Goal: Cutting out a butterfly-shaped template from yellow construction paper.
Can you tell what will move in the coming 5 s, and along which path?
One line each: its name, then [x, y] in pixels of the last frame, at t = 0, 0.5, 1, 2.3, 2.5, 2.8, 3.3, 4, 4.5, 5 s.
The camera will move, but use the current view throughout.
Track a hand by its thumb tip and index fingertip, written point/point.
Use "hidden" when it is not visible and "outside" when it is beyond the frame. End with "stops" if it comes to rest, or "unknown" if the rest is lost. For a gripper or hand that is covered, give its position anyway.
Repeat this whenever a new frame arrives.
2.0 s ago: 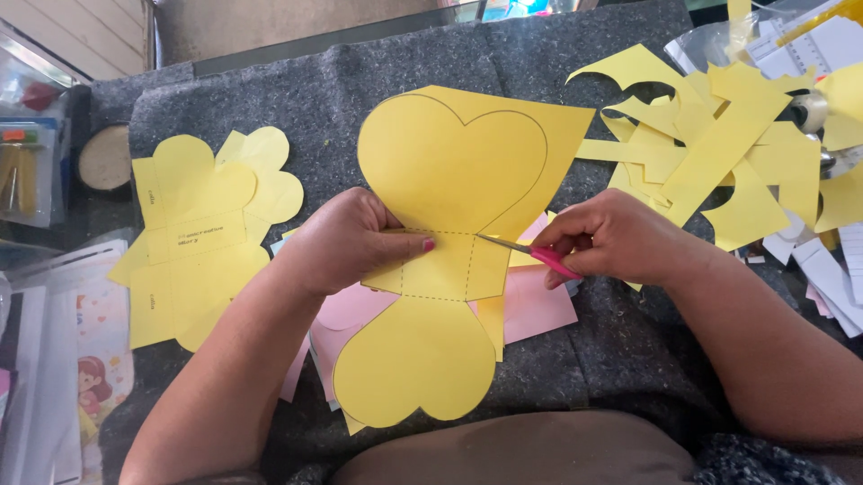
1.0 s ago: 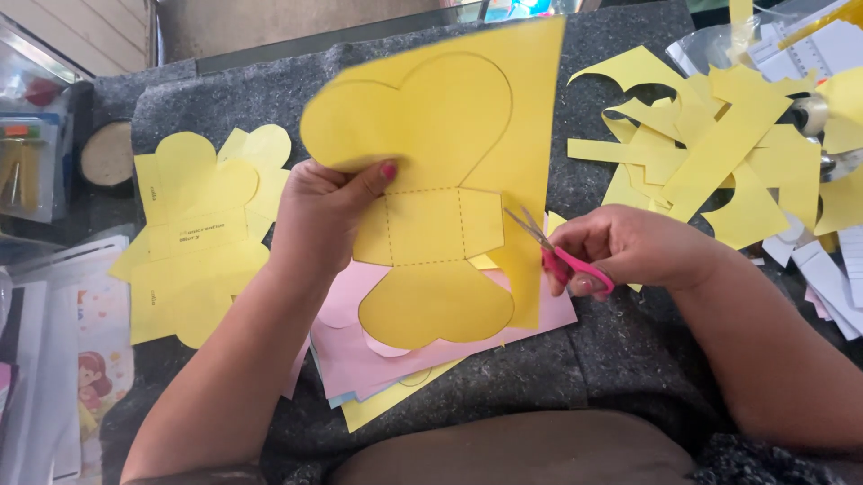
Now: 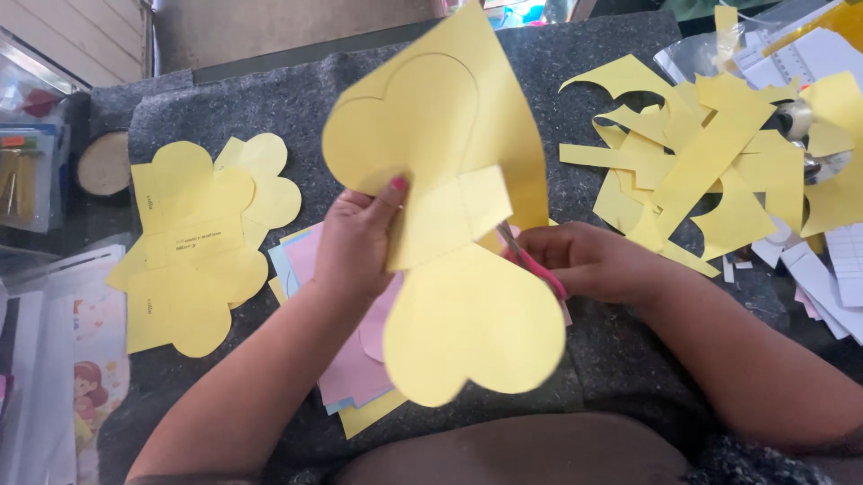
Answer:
yellow paper butterfly template: [448, 218] [474, 236] [487, 240] [525, 242] [525, 240] [525, 240] [523, 236] [536, 250] [539, 247] [540, 240]
pink-handled scissors: [523, 256] [538, 274] [554, 273] [522, 187] [517, 184] [513, 183] [513, 179] [534, 177] [530, 173] [530, 170]
left hand: [396, 182]/[400, 181] [444, 218]/[432, 208] [456, 236]/[443, 211] [484, 250]/[470, 226] [481, 250]/[467, 226] [486, 247]/[470, 227] [458, 248]/[448, 212] [450, 229]/[453, 216] stops
right hand: [530, 288]/[516, 281] [523, 292]/[506, 265] [531, 292]/[521, 277] [572, 296]/[566, 274] [573, 303]/[568, 280] [568, 308]/[564, 284] [570, 309]/[566, 282] [566, 302]/[565, 274] [551, 272]/[548, 237] [537, 263]/[535, 224]

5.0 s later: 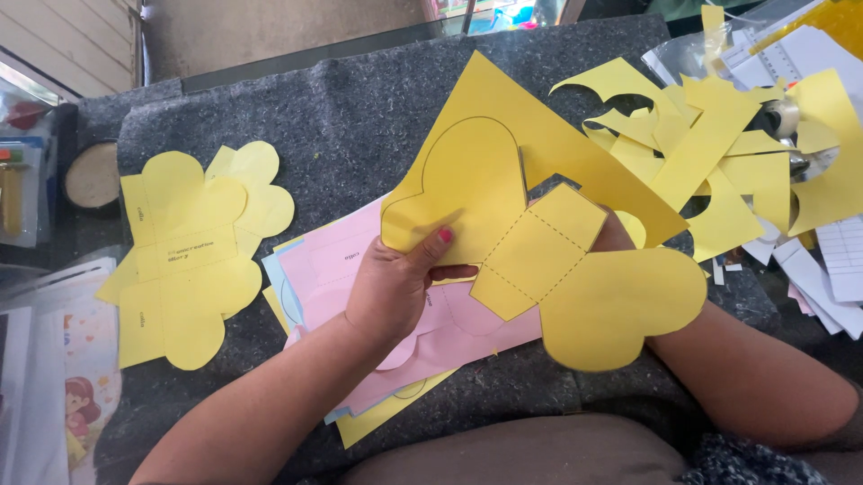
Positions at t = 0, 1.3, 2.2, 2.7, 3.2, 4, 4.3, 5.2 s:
yellow paper butterfly template: [534, 242] [524, 261] [512, 263] [509, 282] [507, 280] [492, 282] [489, 282] [474, 297]
pink-handled scissors: [523, 172] [532, 194] [536, 195] [545, 198] [548, 200] [551, 203] stops
left hand: [447, 232]/[448, 215] [448, 235]/[449, 220] [439, 235]/[439, 235] [445, 246]/[444, 242] [445, 245]/[442, 244] [430, 241]/[430, 235] [425, 240]/[425, 231] [427, 251]/[423, 247]
right hand: [532, 265]/[529, 226] [536, 240]/[528, 214] [539, 231]/[532, 214] [546, 242]/[537, 208] [553, 241]/[542, 211] [547, 240]/[547, 215] [546, 241]/[545, 212] [554, 251]/[548, 214]

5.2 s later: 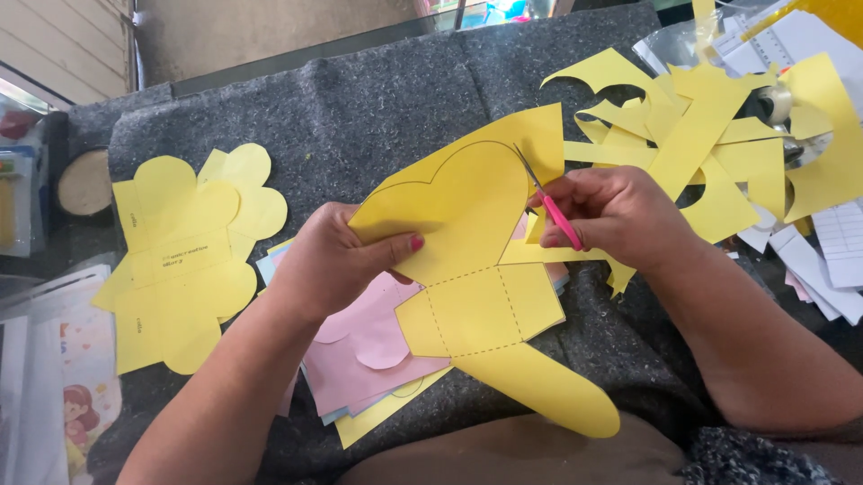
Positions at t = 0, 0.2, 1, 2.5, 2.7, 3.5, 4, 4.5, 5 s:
yellow paper butterfly template: [469, 294] [467, 294] [453, 293] [417, 264] [409, 274] [413, 282] [407, 284] [401, 289] [393, 292]
left hand: [420, 249]/[417, 244] [417, 249]/[412, 245] [409, 249]/[404, 240] [407, 216]/[403, 230] [409, 223]/[398, 245] [417, 234]/[399, 263] [412, 236]/[391, 267] [403, 239]/[383, 268] [400, 243]/[383, 266]
right hand: [549, 246]/[542, 209] [553, 248]/[547, 212] [554, 253]/[549, 213] [536, 261]/[537, 217] [534, 262]/[530, 219] [537, 253]/[530, 211] [541, 257]/[532, 214] [543, 261]/[539, 224] [549, 262]/[543, 220]

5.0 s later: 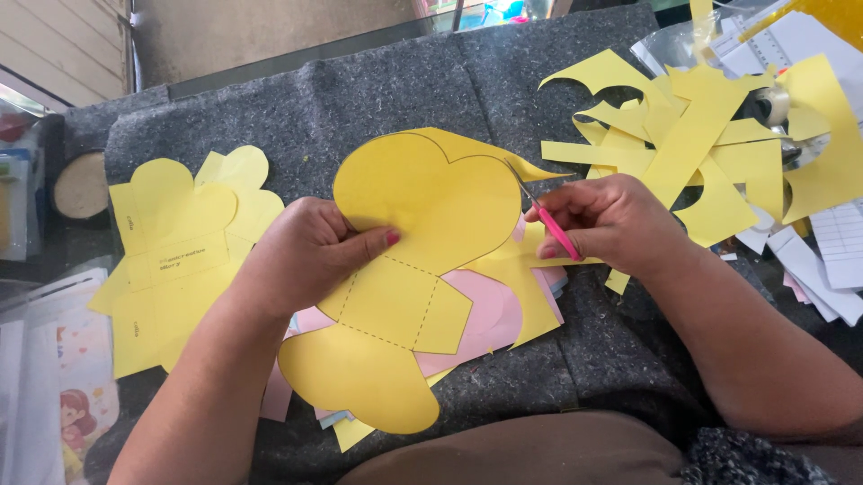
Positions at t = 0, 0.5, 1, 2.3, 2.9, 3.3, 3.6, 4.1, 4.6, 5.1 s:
yellow paper butterfly template: [391, 291] [385, 294] [381, 296] [385, 314] [381, 317] [375, 322] [376, 322] [372, 324] [374, 331] [376, 334]
pink-handled scissors: [543, 216] [548, 223] [552, 226] [545, 237] [544, 239] [544, 243] [545, 246] [544, 248] [542, 258] [542, 261]
left hand: [397, 241]/[381, 265] [394, 245]/[372, 272] [391, 247]/[363, 278] [394, 263]/[376, 286] [394, 266]/[372, 287] [385, 268]/[365, 287] [389, 269]/[368, 289] [395, 273]/[362, 295] [395, 280]/[360, 304] [394, 287]/[369, 303]
right hand: [548, 260]/[542, 219] [548, 260]/[543, 220] [553, 260]/[547, 221] [554, 280]/[540, 236] [554, 286]/[540, 244] [556, 286]/[541, 246] [560, 286]/[544, 250] [558, 287]/[542, 255] [557, 298]/[538, 266] [560, 302]/[535, 266]

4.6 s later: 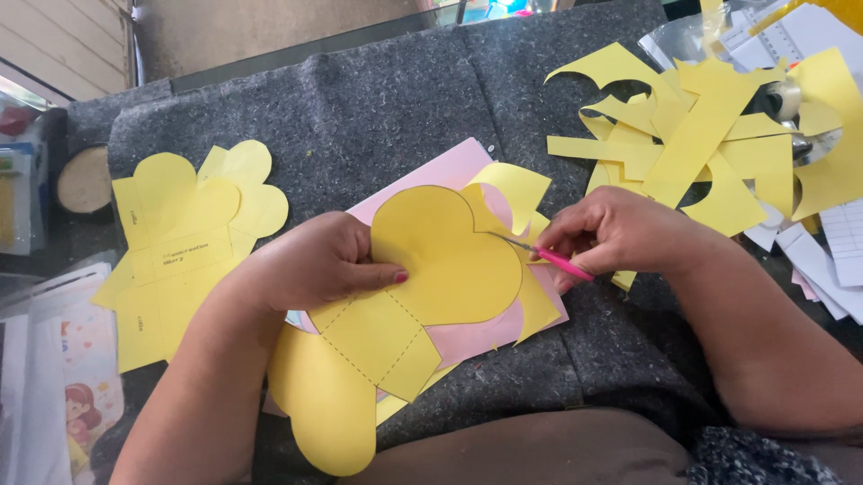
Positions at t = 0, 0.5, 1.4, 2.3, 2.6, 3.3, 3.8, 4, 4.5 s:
yellow paper butterfly template: [378, 326] [380, 330] [374, 323] [374, 326] [374, 325] [373, 328] [370, 327] [373, 319] [392, 310]
pink-handled scissors: [547, 255] [547, 258] [548, 257] [547, 265] [548, 264] [546, 265] [548, 264] [554, 256] [567, 268]
left hand: [399, 276]/[364, 300] [399, 282]/[373, 299] [398, 272]/[388, 286] [398, 263]/[383, 287] [397, 265]/[377, 290] [400, 266]/[376, 290] [397, 266]/[374, 291] [394, 264]/[392, 276] [409, 248]/[405, 271]
right hand: [562, 295]/[543, 263] [565, 299]/[539, 262] [564, 296]/[542, 264] [568, 303]/[544, 272] [568, 299]/[547, 270] [570, 295]/[545, 270] [572, 289]/[550, 268] [579, 282]/[548, 265] [567, 306]/[535, 269]

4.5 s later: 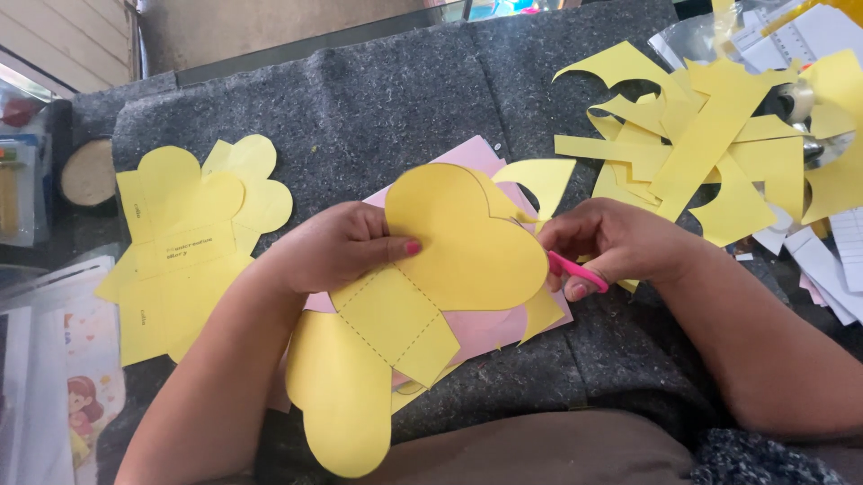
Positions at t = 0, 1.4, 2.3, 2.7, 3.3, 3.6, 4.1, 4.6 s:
yellow paper butterfly template: [394, 307] [433, 315] [451, 316] [452, 316] [448, 316] [442, 314] [441, 325] [437, 324]
left hand: [411, 246]/[406, 269] [451, 250]/[436, 273] [463, 252]/[450, 273] [466, 254]/[451, 276] [460, 252]/[444, 275] [458, 256]/[434, 280] [452, 268]/[423, 292] [453, 265]/[421, 290]
right hand: [568, 305]/[537, 268] [560, 278]/[533, 256] [539, 271]/[532, 239] [539, 267]/[536, 240] [539, 260]/[556, 254] [539, 270]/[550, 259] [534, 267]/[527, 236] [541, 263]/[534, 231]

